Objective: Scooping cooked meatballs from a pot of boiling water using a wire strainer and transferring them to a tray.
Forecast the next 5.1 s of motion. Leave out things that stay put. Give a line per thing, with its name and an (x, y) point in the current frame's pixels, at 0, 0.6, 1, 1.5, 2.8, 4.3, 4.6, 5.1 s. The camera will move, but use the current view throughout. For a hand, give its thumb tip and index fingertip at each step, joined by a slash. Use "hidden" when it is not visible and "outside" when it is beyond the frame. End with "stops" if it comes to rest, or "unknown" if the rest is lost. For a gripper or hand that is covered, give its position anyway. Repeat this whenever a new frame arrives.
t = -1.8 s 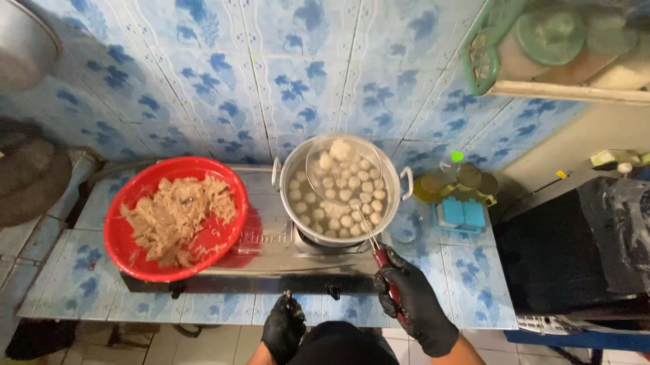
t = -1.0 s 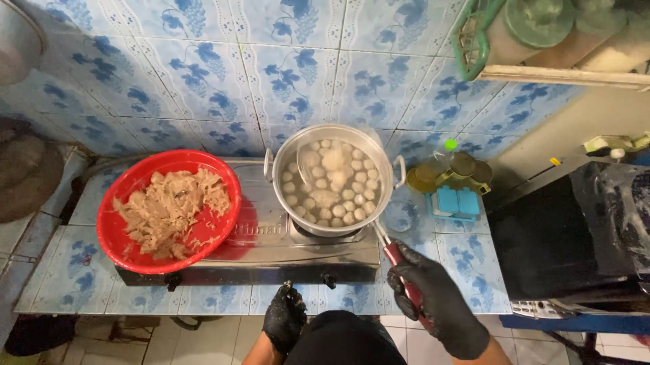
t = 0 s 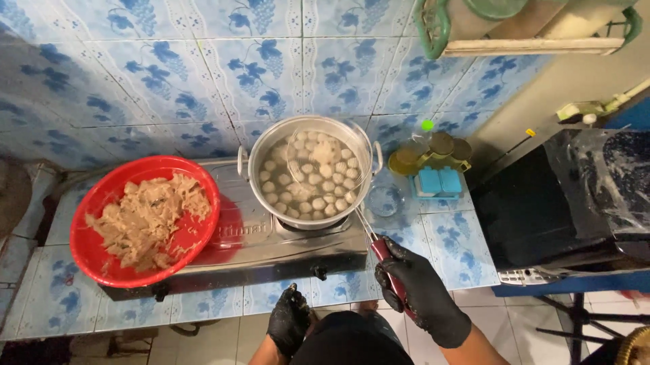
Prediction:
wire strainer with red handle: (355, 207) (422, 227) (587, 319) outside outside (365, 187) (345, 211) (340, 196)
scoop of one large and one small meatball: (324, 155) (400, 180) (581, 265) outside outside hidden hidden hidden
left hand: (304, 295)/(296, 310) (336, 282)/(332, 297) (416, 305)/(414, 317) (514, 354)/outside outside (340, 294)/(339, 304) (319, 288)/(319, 296) (313, 280)/(321, 274)
right hand: (383, 263)/(374, 238) (461, 310)/(443, 279) outside outside outside (395, 238)/(387, 208) (378, 235)/(357, 219) (372, 201)/(366, 198)

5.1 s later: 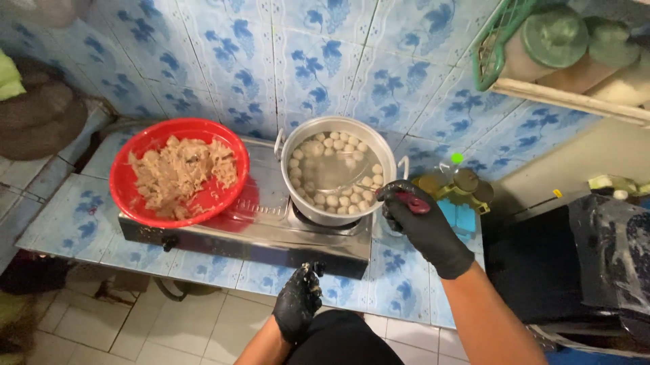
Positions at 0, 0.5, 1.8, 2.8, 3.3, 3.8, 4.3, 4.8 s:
wire strainer with red handle: (355, 186) (351, 171) (360, 190) (365, 191) (353, 188) (345, 199) stops
left hand: (308, 265)/(317, 262) (301, 263)/(307, 264) (296, 267)/(295, 277) (298, 262)/(295, 278) (295, 266)/(294, 277) stops
right hand: (384, 197)/(379, 194) (377, 171)/(370, 177) (389, 233)/(388, 226) (397, 239)/(394, 232) (381, 235)/(379, 226) (377, 259)/(373, 249) (372, 254)/(367, 245) (376, 253)/(373, 243)

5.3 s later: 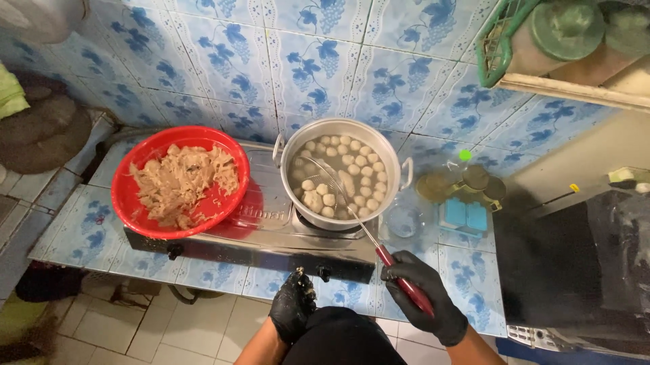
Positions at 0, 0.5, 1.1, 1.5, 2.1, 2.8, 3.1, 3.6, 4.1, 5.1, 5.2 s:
wire strainer with red handle: (351, 211) (360, 212) (379, 188) (388, 179) (361, 182) (375, 183) (380, 184) (373, 182) (363, 186) (371, 184) (373, 182)
left hand: (301, 268)/(299, 284) (303, 267)/(305, 278) (301, 269)/(301, 280) (304, 269)/(303, 282) (297, 274)/(296, 291) (300, 270)/(298, 287) (300, 270)/(298, 288) (308, 274)/(308, 293) (312, 277)/(311, 290) (312, 271)/(316, 284) (312, 271)/(318, 282)
right hand: (388, 285)/(383, 275) (391, 281)/(388, 270) (419, 251)/(410, 246) (422, 244)/(418, 232) (407, 216)/(398, 219) (430, 217)/(426, 216) (432, 215)/(425, 218) (412, 217)/(405, 221) (404, 211)/(399, 217) (413, 235)/(405, 233) (417, 229)/(409, 230)

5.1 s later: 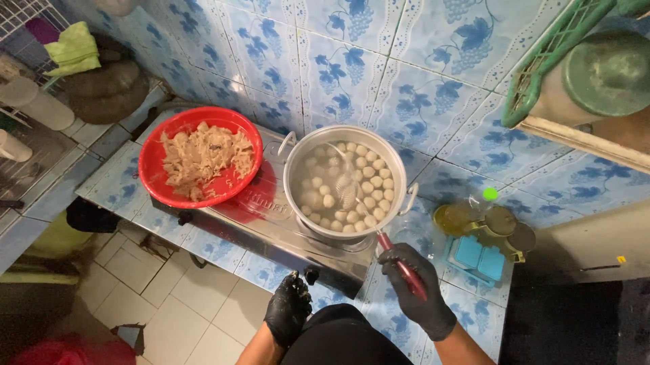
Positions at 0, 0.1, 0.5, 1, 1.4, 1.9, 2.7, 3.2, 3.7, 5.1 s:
wire strainer with red handle: (360, 203) (363, 201) (367, 198) (351, 207) (355, 196) (372, 202) (371, 216) (373, 218) (383, 243) (395, 278)
scoop of one large and one small meatball: (311, 200) (311, 200) (311, 200) (311, 200) (311, 183) (337, 176) (345, 188) (348, 192) (366, 213) (386, 261)
left hand: (296, 272)/(296, 285) (296, 271)/(299, 284) (296, 270)/(299, 284) (300, 270)/(315, 270) (303, 271)/(316, 269) (306, 269)/(317, 269) (306, 267)/(315, 271) (305, 266)/(316, 270) (315, 272)/(309, 280) (313, 288)/(300, 299)
right hand: (388, 265)/(381, 261) (395, 260)/(387, 259) (388, 274)/(383, 261) (381, 263)/(373, 262) (398, 237)/(389, 241) (436, 244)/(427, 243) (433, 258)/(426, 255) (441, 265)/(431, 259) (446, 315)/(434, 306) outside

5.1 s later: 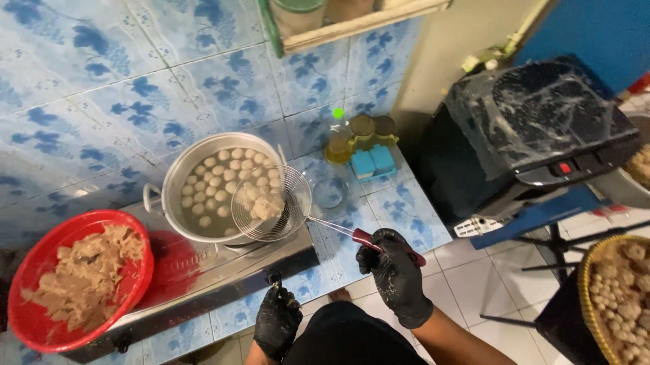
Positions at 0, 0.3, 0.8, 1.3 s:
wire strainer with red handle: (308, 217) (347, 230) (406, 248) (578, 302)
scoop of one large and one small meatball: (265, 205) (309, 210) (368, 220) (551, 251)
left hand: (280, 285)/(276, 302) (295, 287)/(291, 299) (315, 298)/(311, 307) (366, 293)/(360, 306)
right hand: (383, 242)/(379, 251) (419, 267)/(413, 271) (480, 308)/(471, 313) outside

